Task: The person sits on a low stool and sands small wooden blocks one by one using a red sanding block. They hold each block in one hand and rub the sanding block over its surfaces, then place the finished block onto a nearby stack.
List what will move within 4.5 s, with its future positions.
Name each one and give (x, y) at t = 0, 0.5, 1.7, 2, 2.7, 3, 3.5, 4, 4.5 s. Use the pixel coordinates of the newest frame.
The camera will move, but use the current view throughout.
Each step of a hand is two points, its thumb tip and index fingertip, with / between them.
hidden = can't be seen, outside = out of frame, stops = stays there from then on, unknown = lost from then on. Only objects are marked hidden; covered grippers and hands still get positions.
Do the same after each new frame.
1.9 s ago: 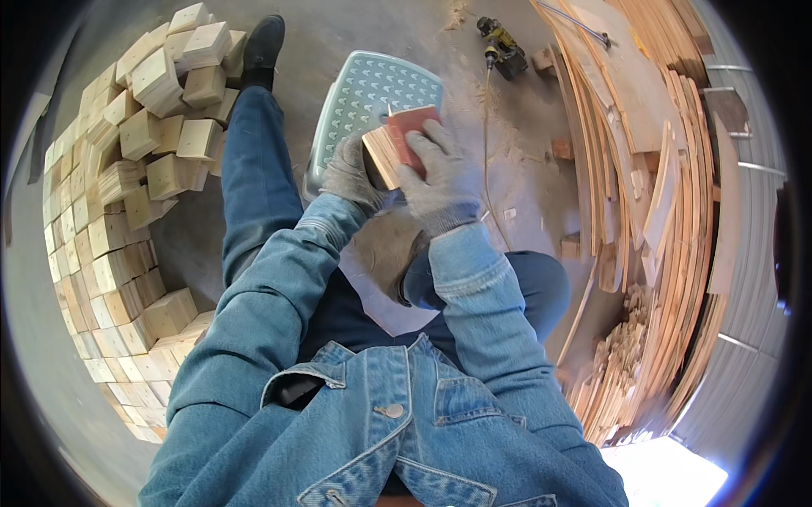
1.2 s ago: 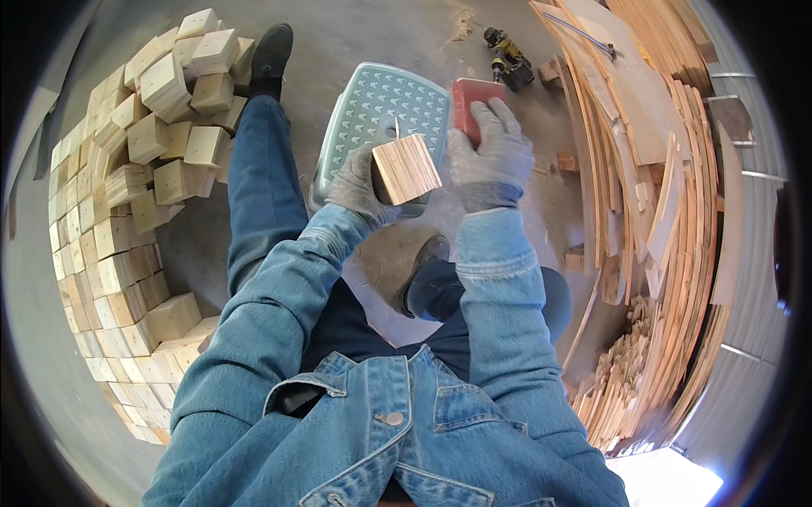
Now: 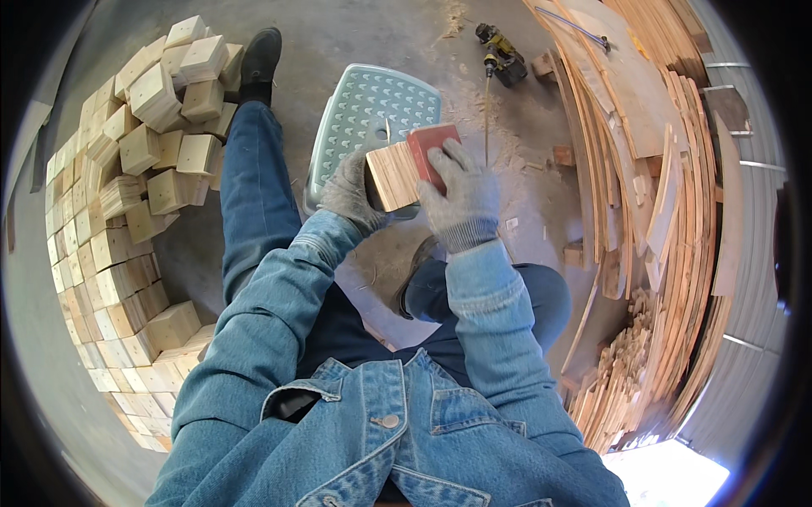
red sanding block: (435, 157) (426, 134) (432, 165) (432, 203) (419, 215) (402, 149) (422, 214) (403, 123) (417, 219)
right hand: (425, 184)/(437, 151) (417, 156)/(427, 128) (417, 193)/(432, 159) (419, 234)/(432, 202) (405, 248)/(416, 214) (393, 177)/(402, 144) (409, 246)/(418, 213) (393, 149)/(405, 120) (407, 258)/(415, 224)

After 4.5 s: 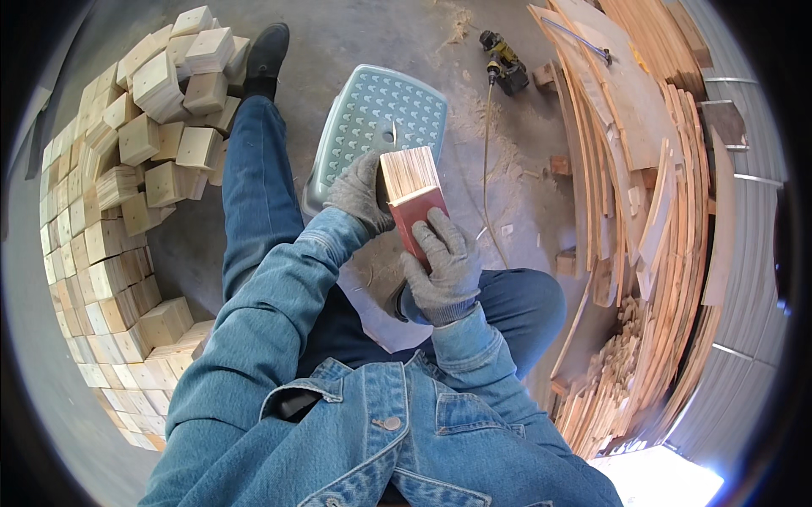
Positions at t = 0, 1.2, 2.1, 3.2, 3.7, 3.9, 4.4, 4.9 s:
red sanding block: (421, 223) (456, 163) (464, 166) (455, 163) (457, 150) (486, 188) (529, 214) (525, 215)
layered wooden block: (409, 175) (411, 181) (418, 193) (426, 197) (429, 195) (423, 188) (225, 169) (154, 308)
left hand: (406, 213)/(384, 155) (412, 213)/(392, 157) (405, 219)/(397, 163) (410, 223)/(406, 168) (413, 225)/(411, 165) (414, 217)/(401, 159) (266, 203)/(198, 154) (155, 329)/(131, 292)
right hand: (410, 261)/(420, 228) (445, 184)/(464, 152) (467, 179)/(473, 148) (459, 165)/(463, 147) (467, 152)/(473, 131) (494, 189)/(502, 166) (532, 212)/(546, 195) (528, 212)/(540, 193)

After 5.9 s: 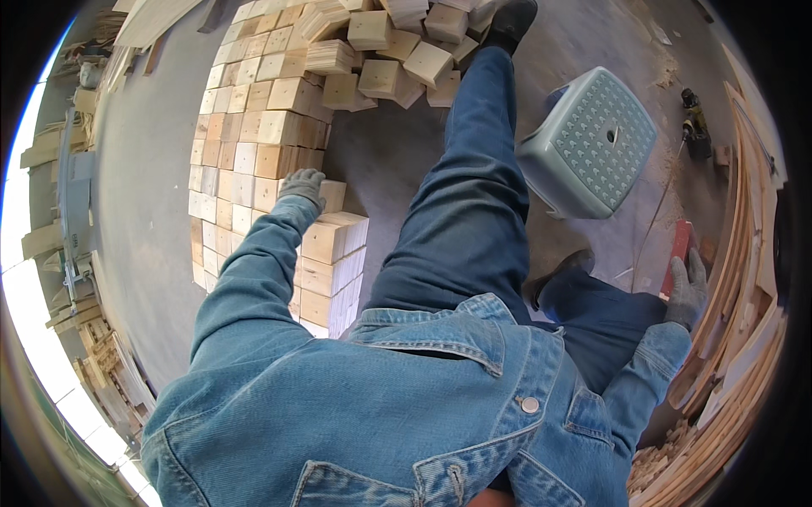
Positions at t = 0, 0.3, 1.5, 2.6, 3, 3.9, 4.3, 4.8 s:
red sanding block: (676, 259) (676, 260) (704, 264) (581, 239) stops
left hand: (318, 197)/(320, 175) (314, 191)/(319, 183) (331, 259)/(293, 222) (327, 277)/(288, 251) (331, 278)/(290, 251) (336, 279)/(296, 253) (283, 194)/(250, 177) (328, 67)/(291, 29)
right hand: (677, 261)/(691, 250) (676, 262)/(690, 251) (708, 266)/(714, 259) (668, 282)/(676, 269) stops

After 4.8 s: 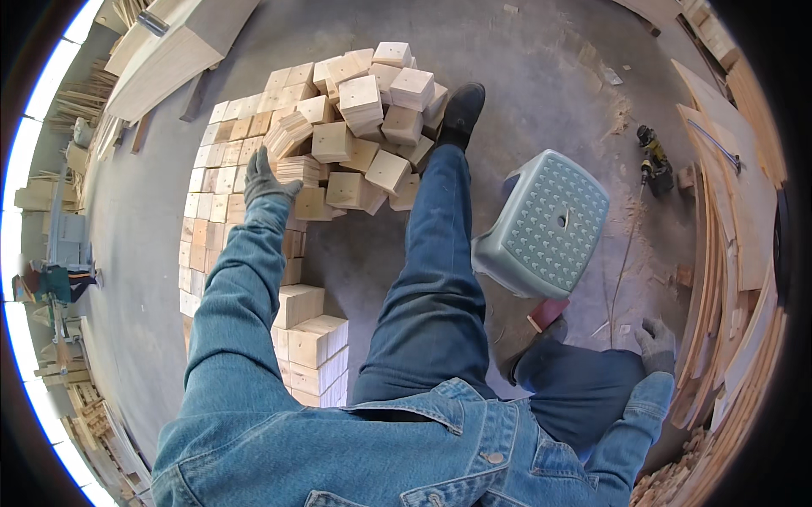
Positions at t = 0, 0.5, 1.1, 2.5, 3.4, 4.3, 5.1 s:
layered wooden block: (289, 133) (293, 130) (324, 145) (535, 210) (578, 247) (572, 212) (572, 238)
left hand: (297, 184)/(261, 146) (295, 151)/(274, 115) (299, 149)/(303, 148) (522, 198)/(516, 204) (556, 237)/(546, 237) (553, 203)/(537, 202) (545, 223)/(535, 224)
right hand: (639, 332)/(644, 321) (640, 336)/(646, 322) (640, 330)/(648, 317) (641, 348)/(648, 337) (642, 356)/(649, 345) stops

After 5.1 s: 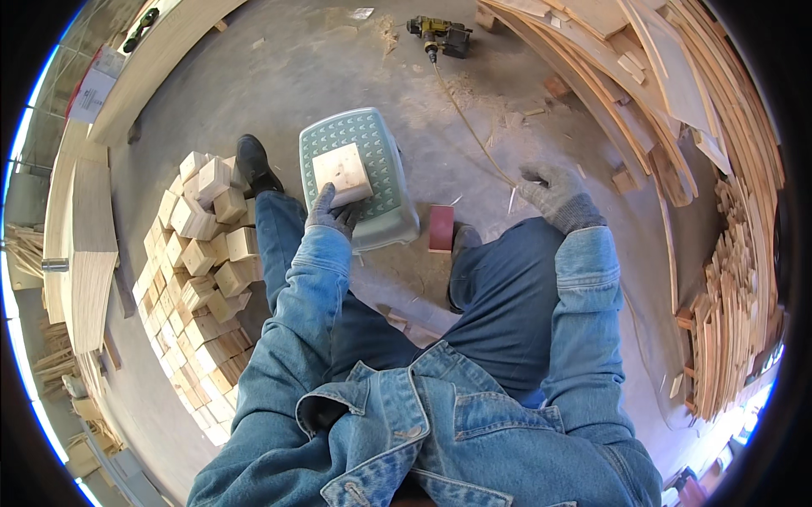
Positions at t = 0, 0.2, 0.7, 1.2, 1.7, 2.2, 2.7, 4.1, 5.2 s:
red sanding block: (440, 228) (440, 228) (440, 228) (440, 228) (440, 228) (447, 221) (454, 214) (382, 245) (376, 257)
left hand: (330, 183)/(337, 187) (329, 185)/(335, 194) (313, 237)/(317, 237) (373, 255)/(368, 246) (386, 265)/(389, 255) (374, 266)/(380, 255) (376, 268)/(381, 258) (383, 275)/(390, 249) (350, 260)/(321, 228)
right hand: (520, 188)/(523, 172) (517, 185)/(520, 168) (523, 187)/(526, 169) (488, 183)/(499, 158) (435, 228)/(461, 209) (429, 239)/(456, 224) (434, 237)/(458, 222) (428, 242)/(439, 215) (408, 268)/(403, 230)

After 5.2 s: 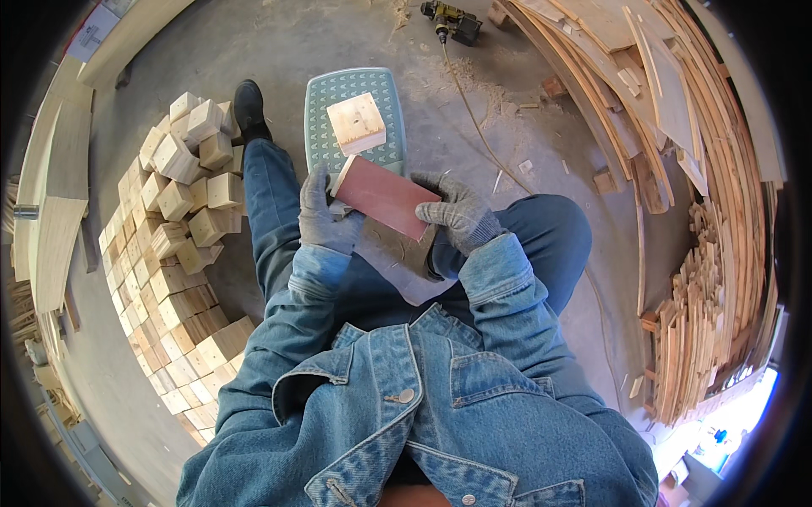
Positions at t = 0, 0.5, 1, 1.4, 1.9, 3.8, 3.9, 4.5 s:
red sanding block: (386, 196) (382, 195) (373, 195) (398, 185) (430, 161) (476, 83) (473, 84) (456, 83)
layered wooden block: (357, 123) (357, 123) (357, 123) (357, 123) (357, 123) (351, 133) (348, 140) (344, 148)
left hand: (351, 204)/(329, 165) (347, 198)/(352, 180) (347, 197)/(348, 188) (349, 194)/(352, 184) (344, 204)/(343, 193) (358, 164)/(323, 114) (361, 171)/(320, 128) (361, 158)/(323, 116)
right hand: (417, 211)/(410, 179) (411, 211)/(407, 177) (382, 231)/(398, 168) (395, 196)/(401, 167) (442, 171)/(432, 151) (462, 83)/(462, 80) (464, 85)/(464, 83) (448, 87)/(456, 83)

